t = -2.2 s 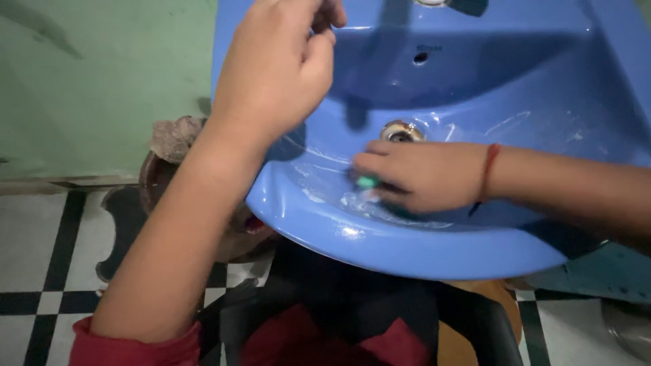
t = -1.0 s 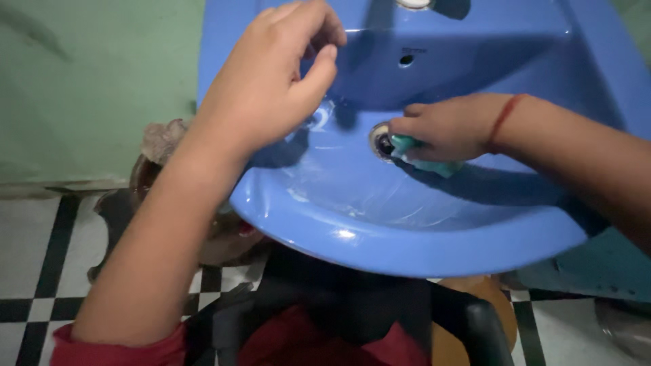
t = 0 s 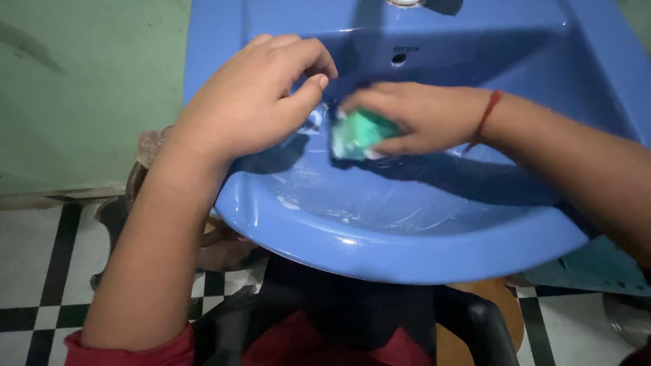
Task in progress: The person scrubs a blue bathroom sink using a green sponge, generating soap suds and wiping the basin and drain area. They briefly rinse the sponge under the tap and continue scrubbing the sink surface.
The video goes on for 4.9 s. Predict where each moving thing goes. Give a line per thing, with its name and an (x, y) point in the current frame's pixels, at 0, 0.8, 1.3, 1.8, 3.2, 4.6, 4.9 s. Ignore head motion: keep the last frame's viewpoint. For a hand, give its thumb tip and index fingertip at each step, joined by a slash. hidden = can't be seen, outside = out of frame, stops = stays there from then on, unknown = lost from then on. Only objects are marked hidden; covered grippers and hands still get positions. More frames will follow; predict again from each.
green sponge: (361, 134) (354, 124) (384, 138) (355, 183) (365, 178) (420, 137) (406, 151)
left hand: (322, 82)/(324, 69) (331, 94)/(333, 76) (329, 94)/(331, 76) (327, 92)/(330, 76) (301, 91)/(323, 76) (288, 96)/(312, 82) (286, 95)/(312, 84)
right hand: (373, 157)/(343, 115) (366, 138)/(339, 107) (411, 159)/(387, 129) (352, 179)/(349, 165) (358, 188)/(326, 165) (423, 147)/(431, 152) (408, 178)/(403, 165)

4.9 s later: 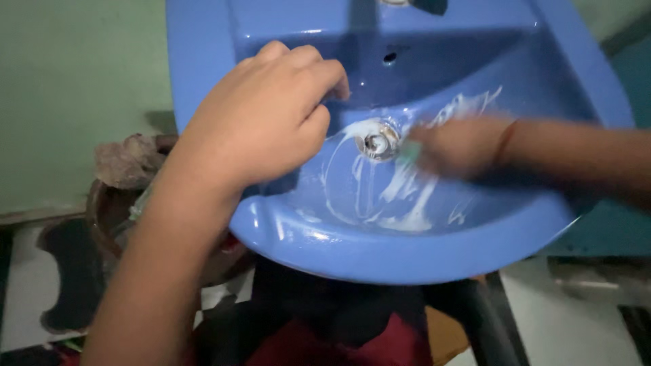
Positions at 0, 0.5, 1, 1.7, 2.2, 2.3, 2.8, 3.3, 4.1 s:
green sponge: (410, 154) (423, 202) hidden hidden (439, 139) (434, 143) (401, 165) (357, 206) hidden
left hand: (310, 109)/(332, 96) (316, 111)/(336, 97) (322, 113)/(341, 96) (334, 109)/(347, 89) (329, 113)/(333, 96) (337, 118)/(342, 100) (337, 155)/(341, 147) (332, 156)/(333, 150) (331, 152)/(326, 147)
right hand: (416, 180)/(407, 167) (423, 215)/(401, 195) (455, 156)/(455, 133) (437, 146)/(425, 136) (422, 155)/(402, 129) (436, 153)/(427, 134) (406, 178)/(400, 156) (374, 216)/(366, 207) (358, 195)/(342, 179)

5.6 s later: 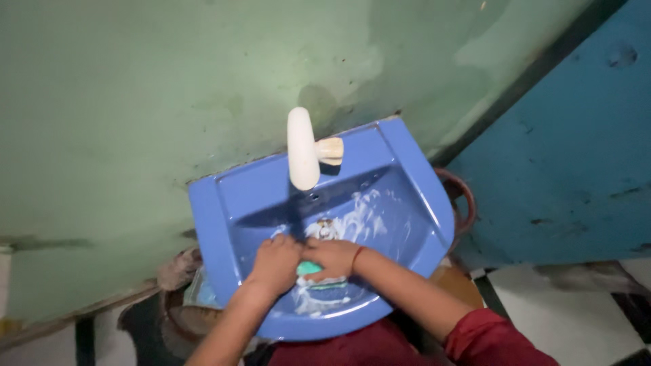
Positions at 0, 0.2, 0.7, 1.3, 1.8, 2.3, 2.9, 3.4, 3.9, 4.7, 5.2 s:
green sponge: (311, 270) (329, 262) (349, 241) (348, 244) (349, 242) (348, 249) (344, 259) (348, 257) (341, 270) (340, 235) (344, 235)
left hand: (292, 263)/(295, 255) (299, 266)/(300, 255) (299, 263)/(299, 253) (298, 255)/(296, 248) (298, 257)/(296, 247) (293, 255)/(292, 247) (290, 284)/(291, 271) (305, 280)/(300, 267) (306, 284)/(303, 269) (294, 253)/(291, 248) (293, 256)/(291, 250)
right hand: (307, 282)/(301, 260) (330, 274)/(324, 249) (347, 250)/(356, 229) (345, 252)/(355, 230) (347, 251)/(357, 233) (345, 257)/(356, 239) (341, 269)/(351, 242) (349, 271)/(353, 242) (340, 284)/(334, 251) (352, 248)/(345, 229) (359, 272)/(345, 253)

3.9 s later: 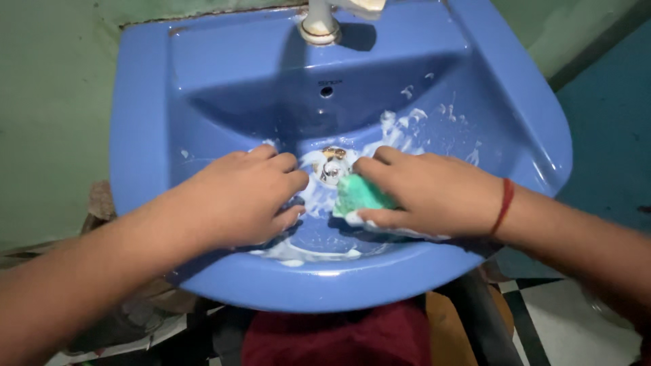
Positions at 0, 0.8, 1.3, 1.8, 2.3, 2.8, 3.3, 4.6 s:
green sponge: (362, 199) (361, 162) (369, 160) (381, 200) (356, 207) (364, 212) (340, 220) (363, 129)
left hand: (296, 214)/(295, 192) (284, 168)/(281, 163) (281, 173)/(281, 166) (283, 177)/(281, 169) (273, 177)/(272, 173) (276, 182)/(271, 179) (269, 184)/(267, 181) (272, 192)/(278, 187)
right hand: (358, 220)/(353, 168) (379, 183)/(371, 156) (386, 218)/(365, 192) (386, 230)/(369, 219) (360, 236)/(351, 216) (363, 208)/(347, 188) (362, 239)/(317, 205) (361, 157)/(336, 97)

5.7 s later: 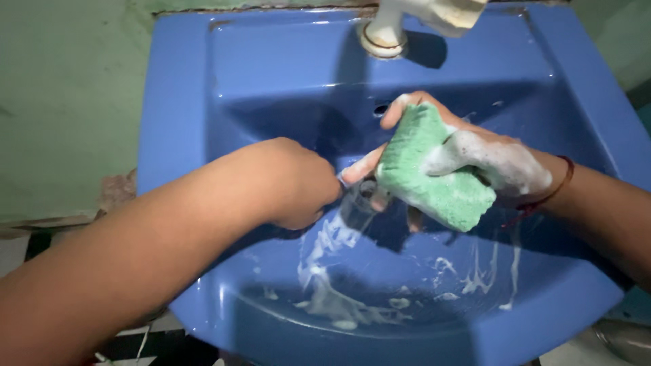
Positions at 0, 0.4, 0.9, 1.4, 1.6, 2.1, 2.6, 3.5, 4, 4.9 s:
green sponge: (431, 168) (391, 181) (397, 190) (393, 180) (377, 188) (394, 250) (381, 234) (407, 275) (401, 195) (385, 201)
left hand: (313, 214)/(313, 206) (310, 210)/(315, 202) (306, 209)/(311, 204) (308, 212)/(311, 208) (307, 211)/(312, 204) (306, 206)/(311, 201) (302, 204)/(306, 200) (306, 205)/(308, 200) (359, 207)/(363, 172) (364, 234)/(414, 184)
right hand: (426, 168)/(384, 123) (388, 175)/(360, 141) (399, 187)/(361, 164) (395, 191)/(357, 152) (396, 203)/(368, 157) (412, 258)/(370, 229) (388, 239)/(348, 202) (394, 284)/(379, 260) (413, 237)/(394, 162) outside/(409, 57)

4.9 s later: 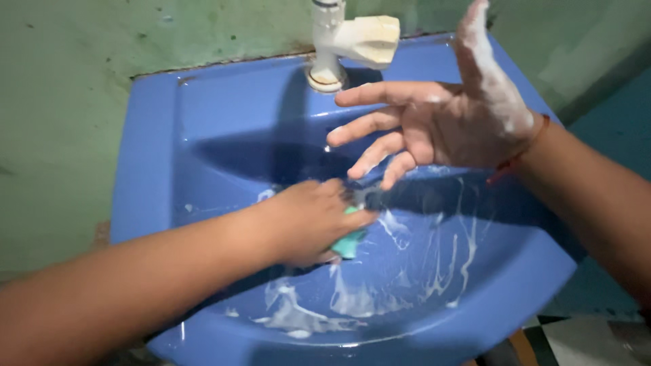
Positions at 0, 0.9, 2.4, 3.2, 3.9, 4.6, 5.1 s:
green sponge: (349, 234) hidden hidden (437, 240) (392, 262) (352, 280) (276, 284)
left hand: (333, 268)/(373, 215) (332, 218)/(334, 199) (402, 265)/(405, 236) (440, 257)/(447, 222) (409, 201)/(406, 200) (366, 257)/(353, 244) (322, 257)/(306, 251)
right hand: outside/(338, 109) outside/(387, 43) outside (430, 80)/(406, 65) unknown

